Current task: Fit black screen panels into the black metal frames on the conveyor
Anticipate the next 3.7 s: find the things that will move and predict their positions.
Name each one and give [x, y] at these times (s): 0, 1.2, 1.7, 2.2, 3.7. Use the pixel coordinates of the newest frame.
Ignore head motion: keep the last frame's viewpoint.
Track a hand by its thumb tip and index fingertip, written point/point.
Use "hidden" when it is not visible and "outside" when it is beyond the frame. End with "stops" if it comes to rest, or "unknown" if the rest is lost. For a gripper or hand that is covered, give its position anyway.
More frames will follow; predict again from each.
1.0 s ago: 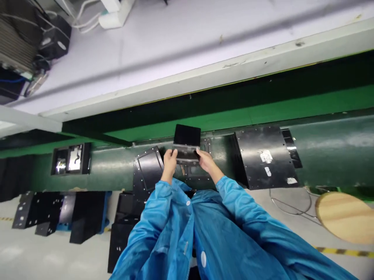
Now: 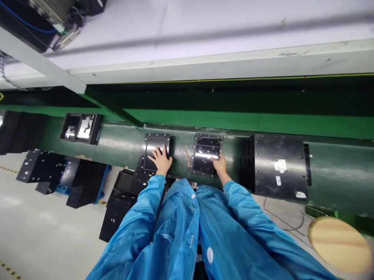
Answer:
black metal cover plate: [157, 152] [156, 152] [156, 152] [156, 152] [230, 166]
left hand: [173, 158]/[166, 146] [194, 170]/[191, 166] [199, 146]/[196, 143] [190, 146]/[186, 139] [212, 166]/[214, 159]
right hand: [211, 157]/[215, 155] [214, 172]/[219, 172] [216, 148]/[219, 145] [217, 144]/[220, 142] [253, 168]/[252, 176]

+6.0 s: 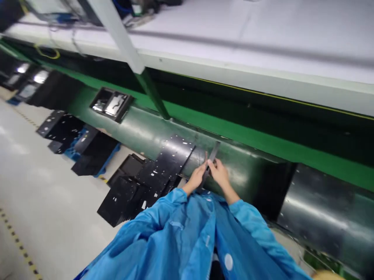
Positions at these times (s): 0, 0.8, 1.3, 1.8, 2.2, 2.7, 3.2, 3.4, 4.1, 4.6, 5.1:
black metal cover plate: [175, 156] [184, 158] [177, 153] stops
black metal frame with cutouts: [210, 162] [213, 169] [225, 165] stops
glossy black screen panel: hidden hidden hidden [345, 216] outside [299, 213] [241, 193] [241, 192] [244, 182] [229, 170] [225, 167]
left hand: [208, 165]/[213, 162] [171, 154]/[173, 157] [166, 149]/[163, 146] [219, 184]/[216, 183] [258, 179]/[251, 174] [261, 194]/[266, 185] [226, 187]/[227, 191] [228, 181]/[223, 179] [235, 185]/[233, 188] [211, 165]/[214, 173] [219, 174]/[214, 173]
right hand: [210, 161]/[212, 160] [215, 165]/[216, 158] [290, 185]/[287, 181] [339, 219]/[344, 233] outside [311, 236]/[308, 243] [262, 209]/[258, 210] [263, 209]/[256, 209] [247, 193]/[243, 183] [230, 178]/[230, 176] [227, 171]/[228, 170]

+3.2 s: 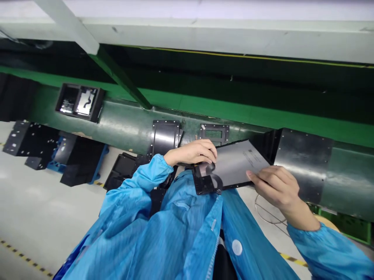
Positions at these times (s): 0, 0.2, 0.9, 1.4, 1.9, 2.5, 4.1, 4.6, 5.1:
glossy black screen panel: [229, 166] [229, 166] [231, 155] [218, 148] [214, 145] [214, 144] [212, 151] [212, 149] [210, 152]
left hand: [215, 164]/[216, 168] [216, 157]/[212, 157] [224, 160]/[223, 163] [201, 147]/[205, 153] [209, 153]/[205, 153] [205, 155]/[202, 156] [202, 162]/[196, 159] [203, 148]/[198, 143] [205, 136]/[202, 133]
right hand: [251, 176]/[247, 178] [252, 176]/[245, 178] [237, 165]/[232, 157] [220, 154]/[220, 153] [217, 149]/[218, 148] [220, 149]/[225, 145] [220, 165]/[225, 167] [223, 150]/[228, 149] [222, 139]/[225, 137]

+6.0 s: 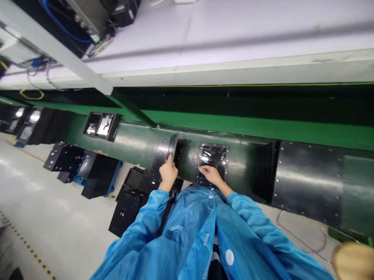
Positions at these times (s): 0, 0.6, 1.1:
black metal cover plate: [166, 155] [212, 166] [215, 166]
left hand: [174, 165]/[171, 155] [198, 166]/[198, 163] [204, 168]/[204, 165]
right hand: [200, 169]/[199, 169] [227, 169]/[228, 170] [231, 164]/[233, 173]

